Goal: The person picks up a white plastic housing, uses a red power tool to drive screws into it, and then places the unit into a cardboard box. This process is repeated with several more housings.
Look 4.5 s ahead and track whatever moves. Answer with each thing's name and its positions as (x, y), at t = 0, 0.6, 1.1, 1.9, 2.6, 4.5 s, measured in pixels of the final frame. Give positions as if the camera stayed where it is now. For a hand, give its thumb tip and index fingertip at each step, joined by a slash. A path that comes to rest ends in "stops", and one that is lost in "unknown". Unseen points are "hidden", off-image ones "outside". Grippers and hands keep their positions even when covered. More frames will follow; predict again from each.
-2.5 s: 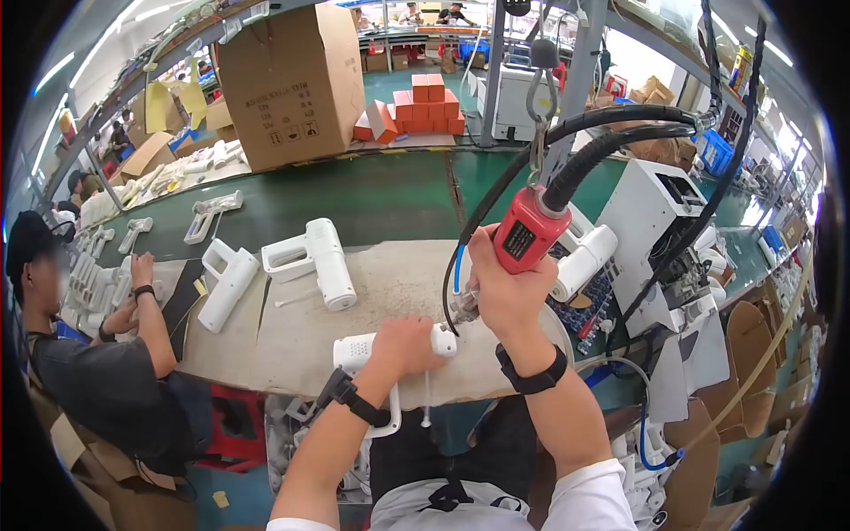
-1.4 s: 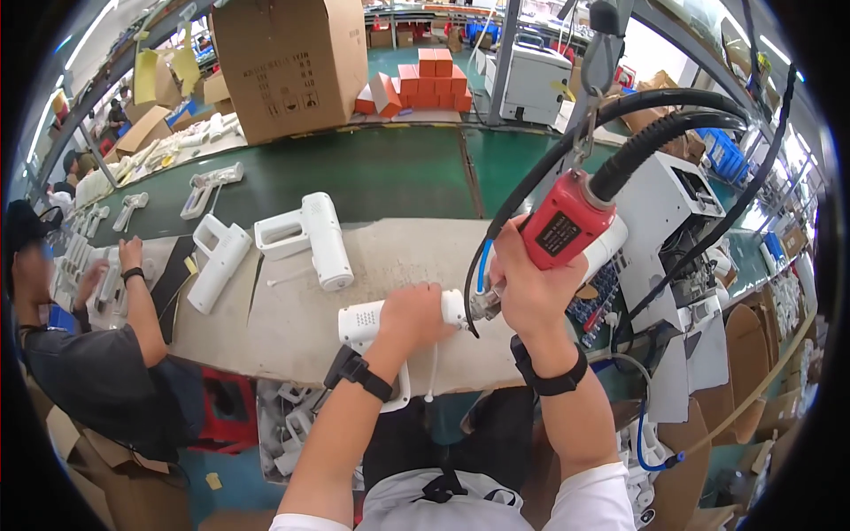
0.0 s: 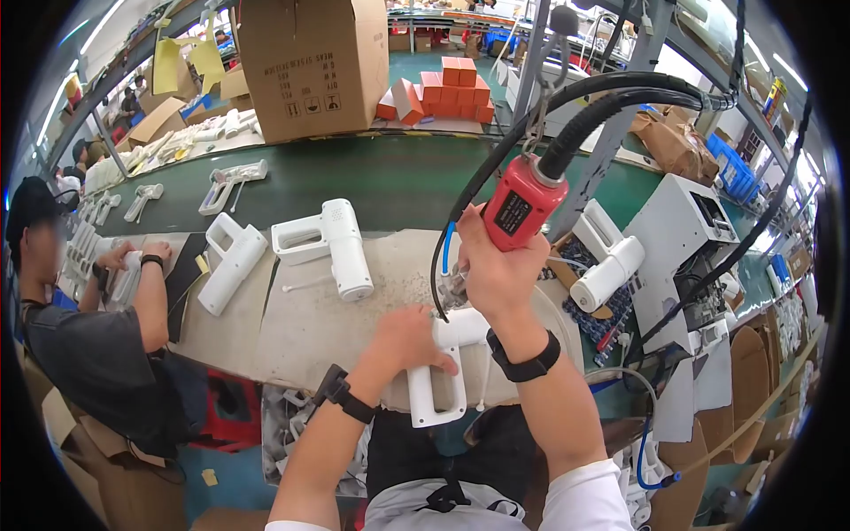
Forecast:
red power screwdriver: (515, 212) (559, 234) (549, 250) (450, 228) (457, 248) (600, 279)
white plastic housing: (442, 345) (455, 333) (454, 331) (473, 336) (468, 319) (461, 293)
left hand: (452, 365)/(427, 315) (461, 353)/(434, 310) (448, 353)/(421, 310) (459, 356)/(431, 320) (459, 357)/(422, 307) (448, 322)/(414, 280)
right hand: (466, 210)/(468, 219) (498, 230)/(504, 232) (491, 241)/(494, 249) (413, 228)/(420, 238) (415, 247)/(423, 253) (513, 272)/(519, 276)

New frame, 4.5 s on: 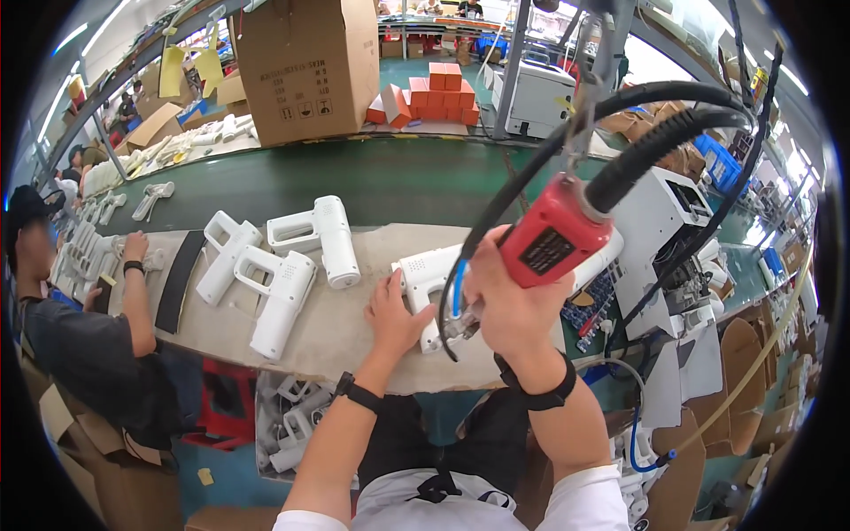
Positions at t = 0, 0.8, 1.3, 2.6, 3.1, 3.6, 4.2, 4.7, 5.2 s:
red power screwdriver: (546, 242) (553, 198) (506, 195) (506, 195) (507, 183) (510, 210) (545, 214) (488, 238) (502, 194)
white plastic housing: (441, 283) (437, 289) (407, 395) hidden hidden hidden hidden hidden hidden
white plastic housing: (282, 295) (282, 295) (282, 295) (371, 335) (381, 338) (385, 333) (386, 327) (388, 333) (434, 333)
left hand: (430, 311)/(396, 272) (416, 319)/(382, 280) (357, 429)/(324, 352) (399, 359)/(395, 324) (436, 346)/(415, 320) (443, 341)/(421, 317) (443, 335)/(423, 308) (422, 348)/(408, 300) (437, 357)/(416, 313)
right hand: (469, 242)/(476, 246) (493, 211)/(502, 201) (468, 408)/(466, 383) (538, 449)/(547, 405) (462, 184)/(481, 172) (467, 207)/(469, 214) (486, 211)/(486, 216) (449, 238)/(453, 248) (456, 193)/(454, 204)

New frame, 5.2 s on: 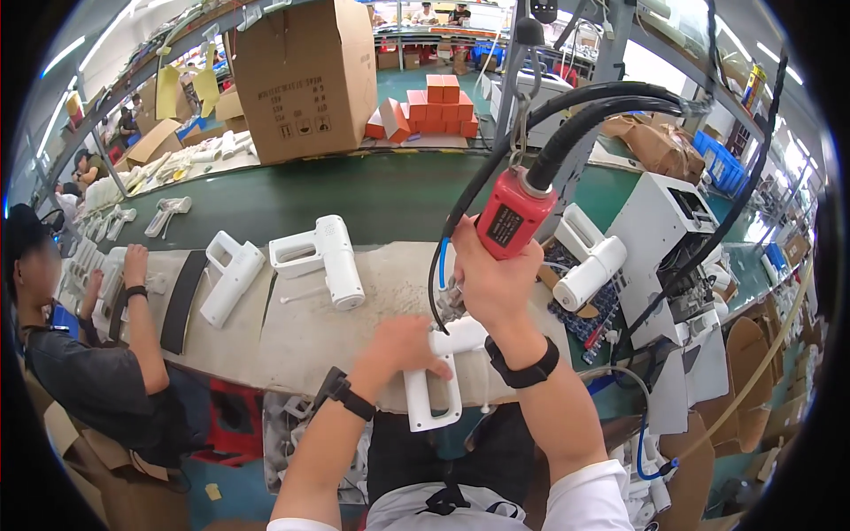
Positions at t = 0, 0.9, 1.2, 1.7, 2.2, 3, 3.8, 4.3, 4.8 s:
red power screwdriver: (509, 220) (523, 240) (481, 260) (471, 217) (435, 234) (437, 249) (471, 244) (475, 245) (490, 246)
white plastic housing: (441, 352) (448, 343) (450, 343) (457, 340) (457, 342) (454, 325) (458, 333) stops
left hand: (445, 374)/(422, 331) (450, 361)/(430, 317) (455, 357)/(436, 312) (443, 364)/(409, 321) (447, 365)/(410, 324) (441, 364)/(407, 318) (445, 361)/(406, 313) (441, 358)/(407, 314) (416, 346)/(418, 332)
right hand: (460, 217)/(459, 228) (472, 239)/(473, 246) (444, 262)/(449, 269) (419, 216)/(421, 227) (396, 230)/(397, 233) (389, 254)/(394, 256) (411, 247)/(413, 253) (414, 248)/(415, 253) (421, 250)/(421, 251)

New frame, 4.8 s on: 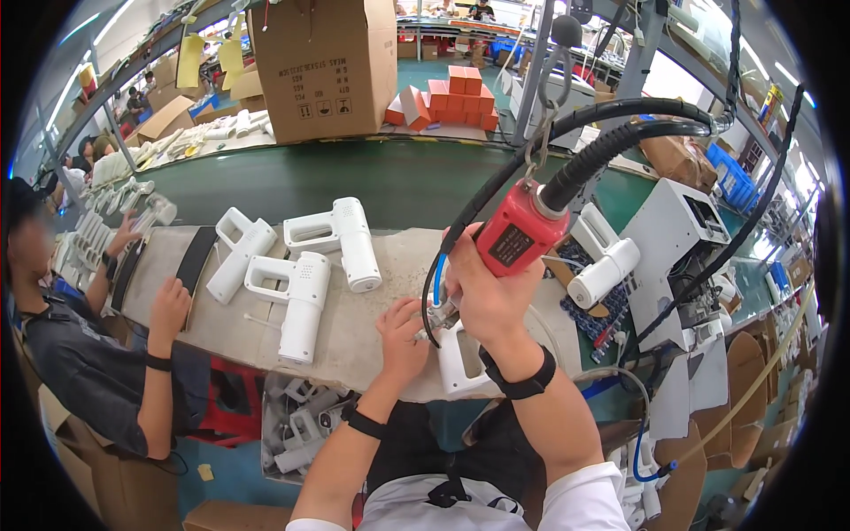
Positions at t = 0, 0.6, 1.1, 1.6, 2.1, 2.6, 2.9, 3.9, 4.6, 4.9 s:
red power screwdriver: (515, 236) (451, 250) (515, 234) (533, 241) (546, 261) (555, 259) (492, 268) (483, 258) stops
white plastic housing: (473, 324) (468, 316) (468, 323) (468, 310) (457, 291) (456, 294) (454, 294) (444, 407) (637, 521) (660, 498)
white plastic housing: (300, 297) (300, 297) (300, 297) (300, 297) (300, 297) (300, 297) (300, 297) (300, 297) (359, 336) (389, 353)
left hand: (428, 334)/(431, 321) (452, 349)/(424, 303) (451, 346)/(417, 299) (457, 340)/(422, 297) (445, 321)/(410, 282) (445, 318)/(414, 278) (435, 318)/(413, 283) (351, 431)/(323, 372) (343, 365)/(316, 337) (384, 385)/(381, 350)
right hand: (456, 233)/(454, 234) (412, 250)/(418, 251) (460, 231)/(460, 240) (479, 239)/(484, 244) (507, 257)/(510, 263) (488, 261)/(494, 261) (438, 279)/(443, 275) (474, 416)/(480, 388) outside (619, 505)/(601, 499)

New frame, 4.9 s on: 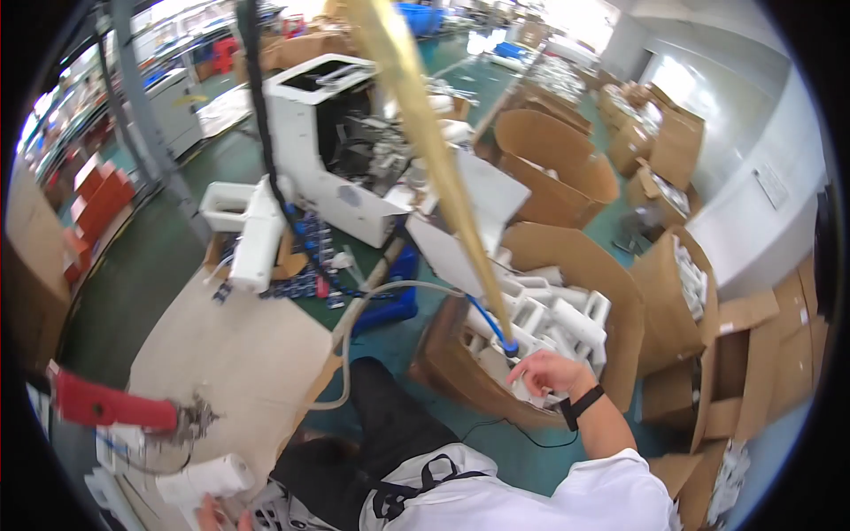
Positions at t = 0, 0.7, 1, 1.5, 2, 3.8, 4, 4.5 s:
red power screwdriver: (114, 406) (89, 311) (104, 332) (114, 352) (105, 345) (95, 350) (119, 365) (73, 359)
white plastic housing: (206, 483) (213, 465) (213, 465) (212, 463) (209, 457) (222, 411) (225, 413) (234, 405)
left hand: (237, 501)/(202, 486) (244, 437)/(214, 426) (240, 436)/(214, 425) (240, 436)/(211, 419) (233, 426)/(206, 417) (239, 421)/(199, 403) (238, 419)/(198, 399) (239, 427)/(193, 416)
right hand: (533, 371)/(511, 379) (94, 348)/(94, 294) (94, 367)/(92, 346) (104, 379)/(109, 380) (98, 380)/(99, 379) (90, 387)/(92, 388) (113, 396)/(116, 396) (69, 395)/(77, 399)

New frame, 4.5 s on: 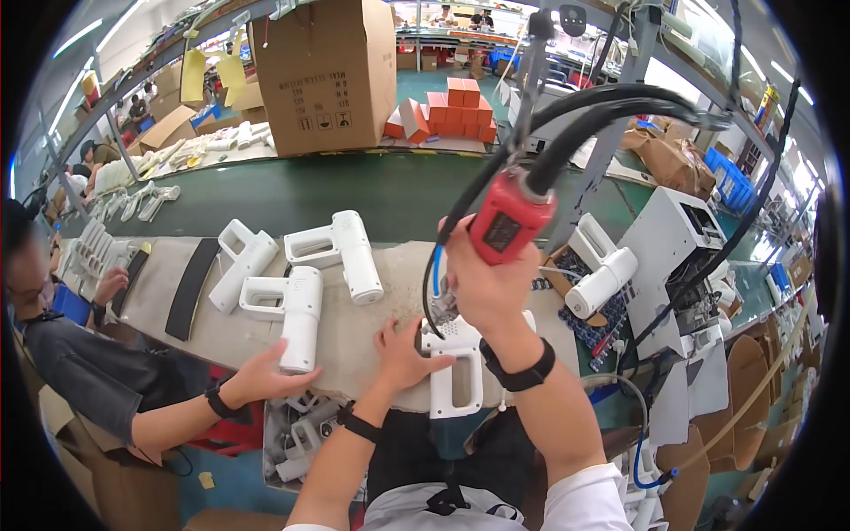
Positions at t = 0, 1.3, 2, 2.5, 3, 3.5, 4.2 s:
red power screwdriver: (506, 223) (455, 262) (476, 260) (567, 260) (515, 275) (506, 270) (543, 240)
white plastic housing: (465, 348) (474, 332) (472, 334) (453, 301) (447, 301) (453, 302) (411, 329)
left hand: (450, 362)/(419, 319) (454, 363)/(424, 316) (456, 365)/(422, 314) (446, 329)/(411, 292) (445, 330)/(414, 293) (440, 331)/(417, 293) (394, 369)/(363, 328)
right hand: (452, 225)/(453, 234) (411, 265)/(413, 268) (437, 266)/(439, 272) (520, 261)/(522, 260) (486, 279)/(491, 282) (449, 284)/(451, 286) (534, 290)/(555, 264)

